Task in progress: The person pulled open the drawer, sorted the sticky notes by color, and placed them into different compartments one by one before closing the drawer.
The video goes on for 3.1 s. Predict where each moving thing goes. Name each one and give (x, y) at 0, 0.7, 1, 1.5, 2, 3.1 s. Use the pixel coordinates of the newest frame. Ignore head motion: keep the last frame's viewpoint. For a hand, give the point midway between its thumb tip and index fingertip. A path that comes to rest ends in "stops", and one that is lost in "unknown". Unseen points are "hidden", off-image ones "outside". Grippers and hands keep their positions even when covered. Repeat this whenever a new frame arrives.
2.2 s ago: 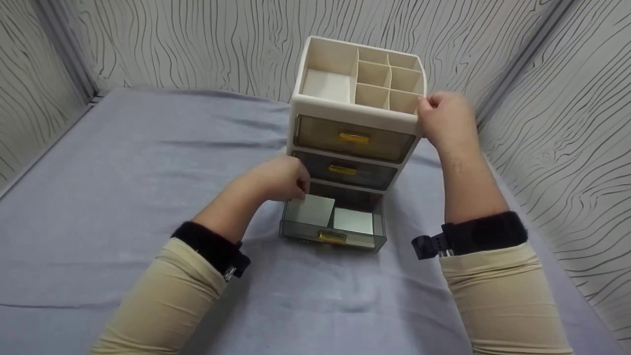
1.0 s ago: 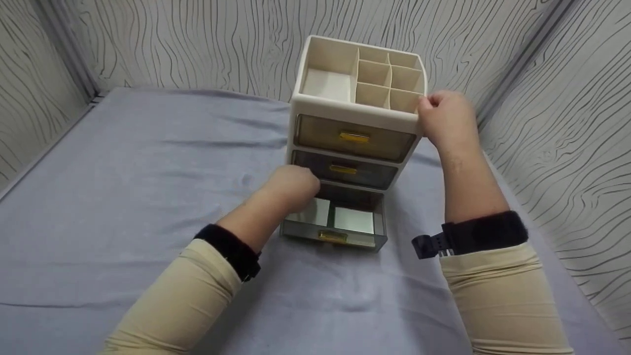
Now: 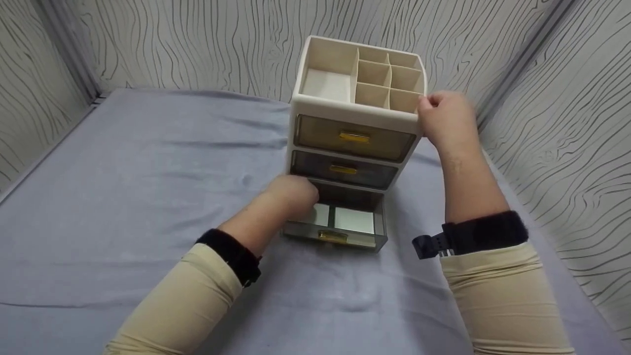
pale green sticky note pad: (314, 215) (306, 210) (302, 208) (302, 208) (299, 197) hidden
left hand: (313, 216) (338, 238) (339, 243) (341, 240) (340, 225) unknown

